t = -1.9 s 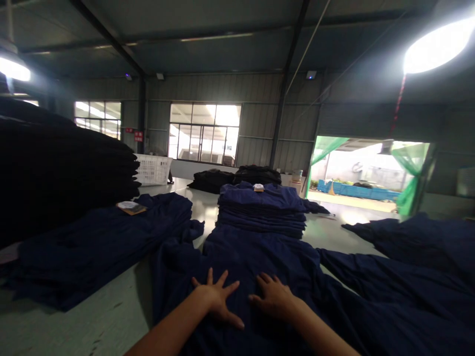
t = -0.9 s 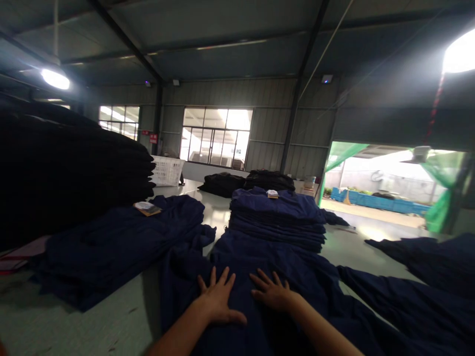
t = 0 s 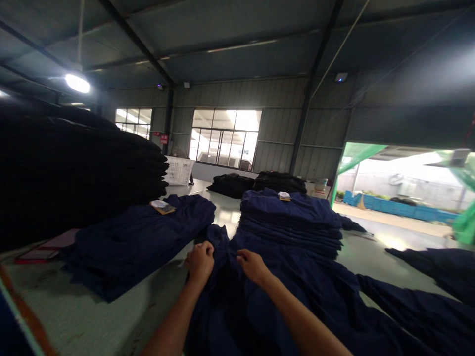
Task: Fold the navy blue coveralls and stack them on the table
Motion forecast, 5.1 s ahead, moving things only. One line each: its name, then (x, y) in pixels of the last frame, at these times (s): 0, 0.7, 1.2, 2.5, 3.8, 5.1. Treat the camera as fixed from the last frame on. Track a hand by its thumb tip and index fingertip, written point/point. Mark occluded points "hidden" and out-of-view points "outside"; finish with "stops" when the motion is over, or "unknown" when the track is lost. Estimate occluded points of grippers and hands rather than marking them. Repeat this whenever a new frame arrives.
navy blue coveralls with hang tag: (263, 302) (279, 307) (287, 319) (284, 318) (282, 322) (286, 321)
right hand: (238, 256)/(236, 252) (246, 259)/(244, 256) (343, 287)/(334, 273) (342, 284)/(334, 278) (302, 319)/(301, 290) (356, 326)/(339, 313)

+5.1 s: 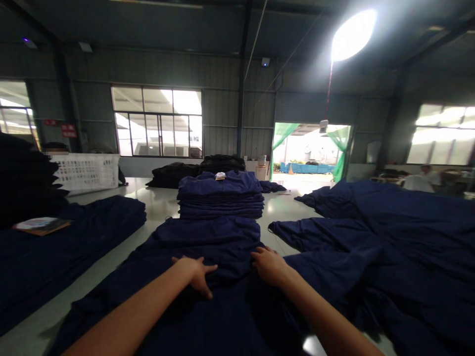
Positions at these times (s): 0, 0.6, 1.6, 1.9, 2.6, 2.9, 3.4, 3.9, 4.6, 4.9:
left hand: (219, 303)/(219, 270) (288, 307)/(292, 284) (228, 234)/(232, 233) unknown
right hand: (258, 264)/(251, 259) (307, 263)/(300, 259) (268, 253)/(262, 256) (258, 275)/(243, 280) (250, 258)/(244, 259) (259, 260)/(251, 255) (258, 251)/(254, 253) (259, 248)/(257, 251) (236, 296)/(234, 266) (221, 322)/(221, 281)

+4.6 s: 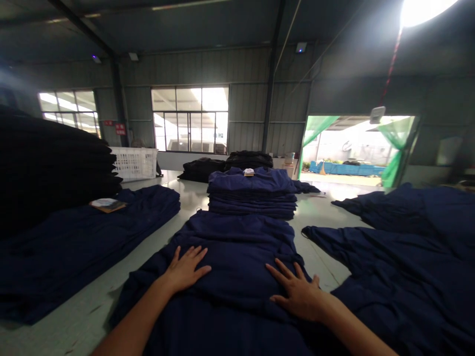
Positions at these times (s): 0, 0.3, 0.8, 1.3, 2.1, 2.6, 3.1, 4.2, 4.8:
navy blue coveralls with hang tag: (237, 282) (237, 285) (239, 283) (236, 290) (235, 279) (238, 277) (238, 258) (236, 266) (238, 265)
left hand: (209, 267)/(206, 251) (211, 287)/(200, 258) (218, 256)/(210, 238) (218, 288)/(219, 264) (196, 275)/(210, 275) (181, 355)/(219, 301) (198, 256)/(202, 257) (189, 259)/(199, 252) (211, 300)/(229, 287)
right hand: (271, 298)/(267, 266) (258, 322)/(255, 280) (258, 276)/(257, 255) (258, 276)/(253, 256) (283, 345)/(243, 298) (273, 273)/(268, 261) (282, 260)/(278, 259) (297, 256)/(287, 252) (264, 293)/(255, 281)

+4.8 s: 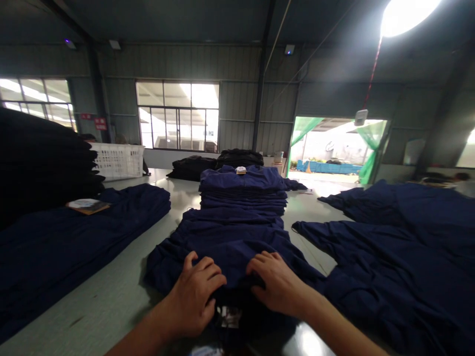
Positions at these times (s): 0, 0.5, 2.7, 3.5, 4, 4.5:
navy blue coveralls with hang tag: (234, 262) (234, 261) (225, 285) (221, 286) (225, 279) (218, 299)
left hand: (207, 300)/(226, 284) (215, 281)/(221, 283) (211, 312)/(204, 297) unknown
right hand: (260, 287)/(251, 277) (234, 295)/(239, 283) (242, 289)/(241, 270) outside/(235, 329) (265, 341)/(242, 310) (288, 321)/(267, 318)

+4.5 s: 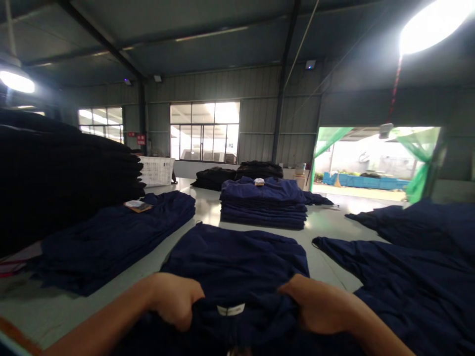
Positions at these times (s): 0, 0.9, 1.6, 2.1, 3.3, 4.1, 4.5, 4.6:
navy blue coveralls with hang tag: (237, 285) (235, 259) (236, 258) (238, 278) (240, 275) (240, 273) (239, 269) (239, 267)
left hand: (177, 327)/(183, 327) (215, 223)/(215, 221) (216, 228)/(212, 234) unknown
right hand: (298, 314)/(279, 311) (267, 225)/(262, 225) (259, 231)/(261, 236) (270, 241)/(271, 247) (276, 248)/(272, 247) (243, 251)/(243, 248) (244, 235)/(238, 236) (246, 232)/(239, 230)

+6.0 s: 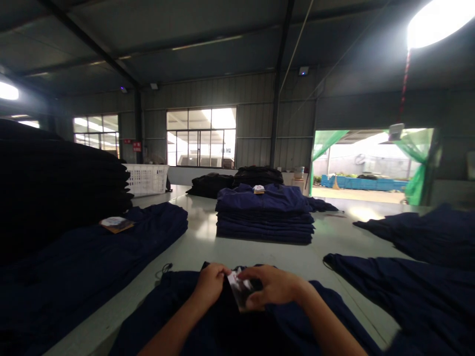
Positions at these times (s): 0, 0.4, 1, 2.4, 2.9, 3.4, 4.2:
navy blue coveralls with hang tag: (237, 314) (239, 314) (235, 316) hidden outside (175, 284) (93, 261)
left hand: (219, 272)/(230, 271) (223, 282)/(231, 276) (214, 275)/(213, 260) unknown

